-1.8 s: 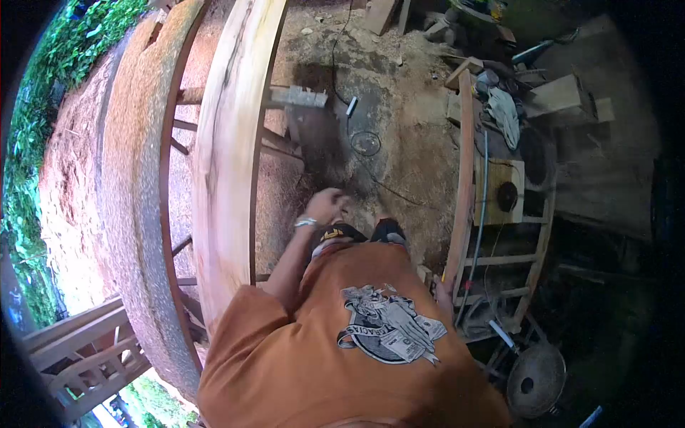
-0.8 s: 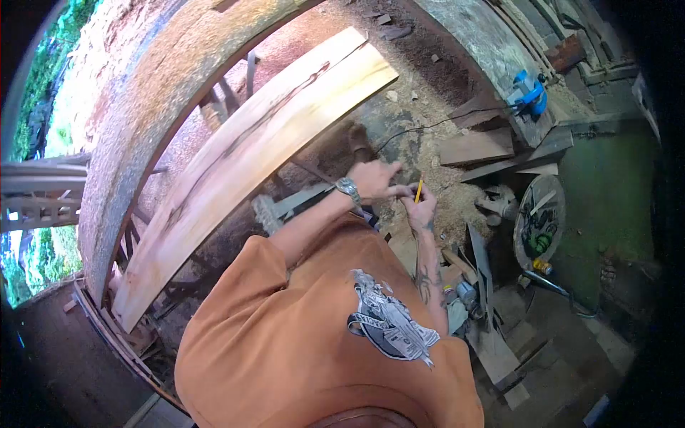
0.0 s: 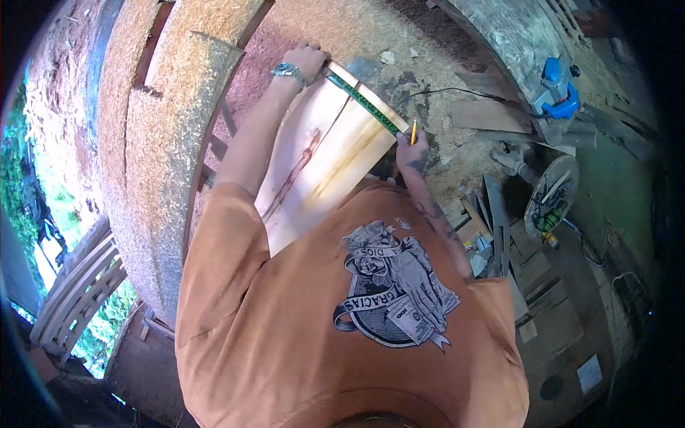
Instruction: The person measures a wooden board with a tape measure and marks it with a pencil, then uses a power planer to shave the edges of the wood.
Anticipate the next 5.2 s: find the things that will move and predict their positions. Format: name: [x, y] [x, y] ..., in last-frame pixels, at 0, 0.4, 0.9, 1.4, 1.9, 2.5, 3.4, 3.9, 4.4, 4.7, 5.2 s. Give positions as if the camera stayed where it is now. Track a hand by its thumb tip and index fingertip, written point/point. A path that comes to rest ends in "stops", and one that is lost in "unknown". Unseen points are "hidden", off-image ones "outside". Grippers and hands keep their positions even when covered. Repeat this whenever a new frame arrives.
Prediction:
tape measure with green blade: [324, 70] [318, 71] [310, 62] [309, 59] [308, 60] [302, 62] [301, 83] [303, 271] [310, 306] [289, 314] [266, 329]
yellow pencil: [413, 133] [406, 127] [412, 133] [412, 131] [413, 129] [413, 130] [415, 134] [451, 210] [336, 246] [272, 288] [224, 291]
left hand: [326, 70]/[326, 63] [318, 71]/[317, 65] [308, 61]/[306, 55] [311, 61]/[300, 52] [307, 60]/[299, 52] [305, 61]/[302, 50] [298, 82]/[297, 78] [301, 272]/[306, 270] [309, 305]/[310, 303] [287, 314]/[287, 311] [265, 329]/[266, 328]
right hand: [399, 133]/[406, 135] [395, 130]/[403, 128] [403, 139]/[409, 137] [399, 133]/[410, 131] [400, 133]/[408, 133] [399, 135]/[409, 131] [401, 142]/[408, 138] [444, 214]/[449, 221] [339, 253]/[340, 247] [274, 293]/[275, 284] [226, 295]/[228, 289]

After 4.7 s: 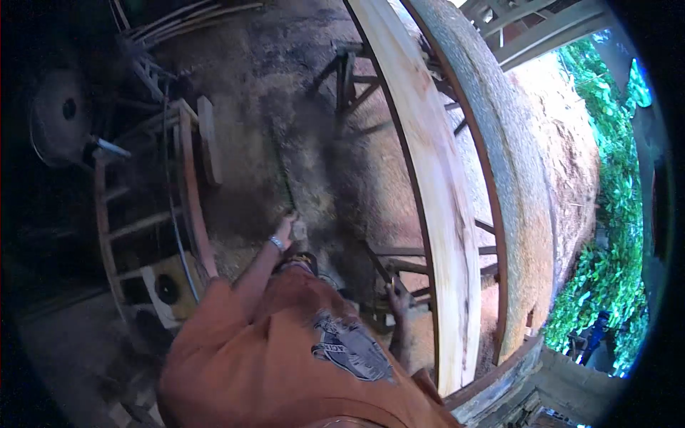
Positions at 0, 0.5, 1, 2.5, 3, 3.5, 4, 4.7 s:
tape measure with green blade: [293, 215] [267, 112] [253, 7] outside outside stops
yellow pencil: [392, 282] [396, 149] [355, 18] outside outside outside outside outside
left hand: [296, 212]/[301, 217] [269, 112]/[267, 112] [257, 6]/[254, 7] outside outside stops
right hand: [389, 285]/[390, 286] [389, 145]/[389, 153] [354, 16]/[354, 20] outside outside outside outside outside

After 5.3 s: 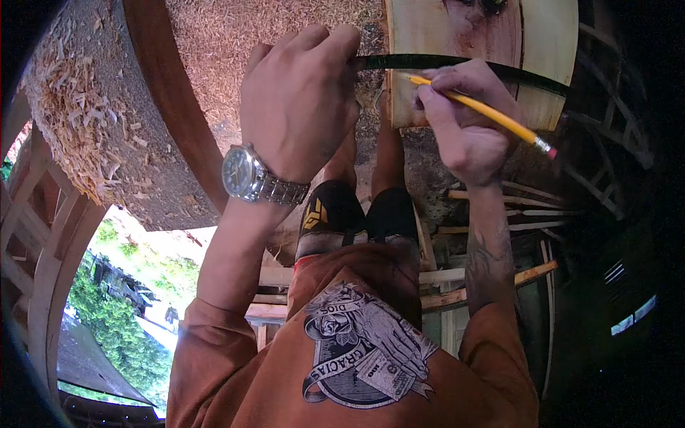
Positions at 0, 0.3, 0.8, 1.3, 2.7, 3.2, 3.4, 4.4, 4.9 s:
tape measure with green blade: [356, 63] [356, 63] [358, 63] outside outside outside outside outside outside
yellow pencil: [482, 109] [475, 109] [472, 111] [502, 110] outside stops
left hand: [344, 69]/[345, 60] [345, 66]/[346, 56] [353, 60]/[349, 59] outside outside outside outside outside outside
right hand: [431, 89]/[437, 87] [425, 83]/[436, 81] [421, 81]/[432, 79] [453, 84]/[455, 83] outside stops

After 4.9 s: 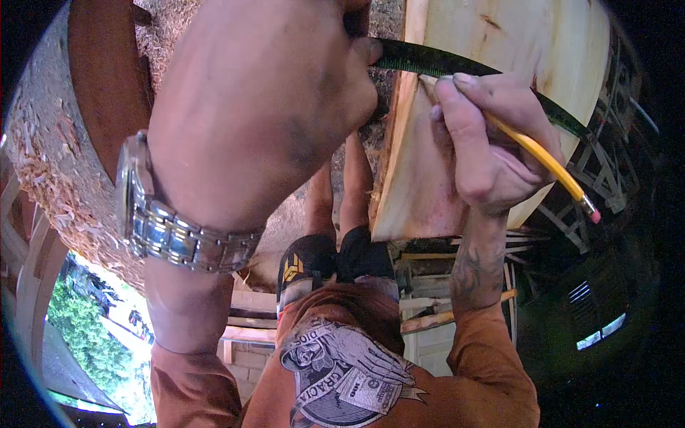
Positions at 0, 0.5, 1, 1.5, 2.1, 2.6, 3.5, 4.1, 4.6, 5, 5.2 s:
tape measure with green blade: [366, 41] [356, 28] [348, 28] [347, 30] [339, 37] [339, 36] [343, 37] [346, 34] [357, 36] stops
yellow pencil: [519, 138] [534, 152] [567, 141] [573, 140] [569, 140] [584, 175] [547, 151] [548, 153] [548, 152] [547, 152] [560, 259]
left hand: [353, 55]/[325, 55] [417, 58]/[383, 54] [373, 42]/[352, 43] [359, 44]/[342, 41] [364, 44]/[332, 38] [365, 48]/[346, 39] [363, 46]/[347, 40] [389, 43]/[347, 38] [399, 57]/[343, 47] [395, 61]/[336, 50] [403, 55]/[343, 44]
right hand: [454, 90]/[461, 84] [461, 104]/[477, 104] [515, 87]/[529, 93] [528, 88]/[533, 89] [518, 87]/[524, 88] [577, 134]/[565, 121] [547, 159]/[551, 160] [548, 162]/[551, 161] [549, 163]/[552, 161] [548, 164]/[552, 163] [564, 215]/[557, 193]

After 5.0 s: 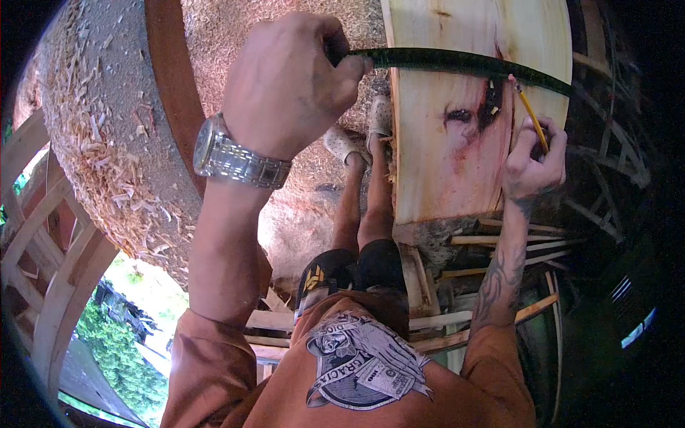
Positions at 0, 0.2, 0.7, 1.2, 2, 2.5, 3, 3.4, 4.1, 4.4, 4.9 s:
tape measure with green blade: [338, 52] [338, 51] [334, 49] [332, 49] [333, 49] [337, 51] [361, 62] [600, 157] hidden hidden hidden
yellow pencil: [529, 111] [567, 206] [494, 83] [484, 89] [490, 94] [515, 105] [550, 287] [603, 254] hidden hidden hidden
left hand: [364, 59]/[327, 61] [368, 55]/[330, 56] [369, 54]/[332, 60] [369, 55]/[337, 61] [368, 55]/[337, 61] [359, 59]/[337, 59] [363, 62]/[333, 63] [607, 164]/[594, 151] unknown
right hand: [532, 121]/[537, 120] [558, 160]/[547, 144] [435, 66]/[438, 59] [429, 71]/[431, 66] [431, 77]/[430, 70] [454, 112]/[460, 100] [538, 283]/[538, 284] [599, 246]/[595, 247] unknown

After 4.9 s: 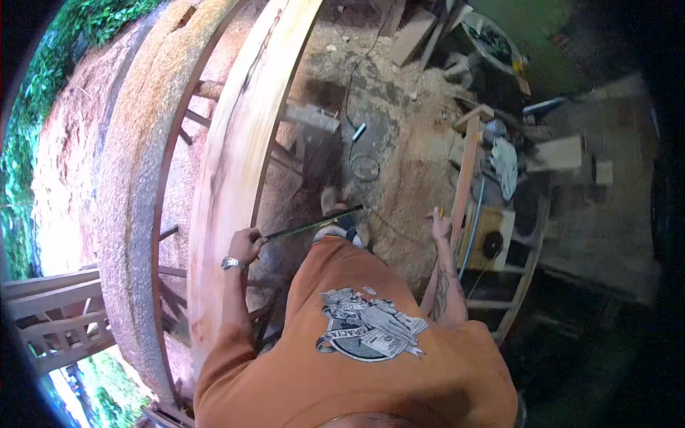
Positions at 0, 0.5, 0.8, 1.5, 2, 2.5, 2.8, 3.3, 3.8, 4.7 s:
tape measure with green blade: [260, 240] [295, 77] [301, 32] outside outside outside outside outside outside outside
yellow pencil: [441, 213] [424, 77] [386, 14] outside outside outside outside outside outside outside
left hand: [265, 240]/[259, 239] [301, 75]/[296, 77] [305, 31]/[300, 34] outside outside outside outside outside outside outside
right hand: [435, 206]/[428, 215] [421, 69]/[414, 76] [380, 14]/[378, 13] outside/[326, 1] outside outside outside outside outside outside

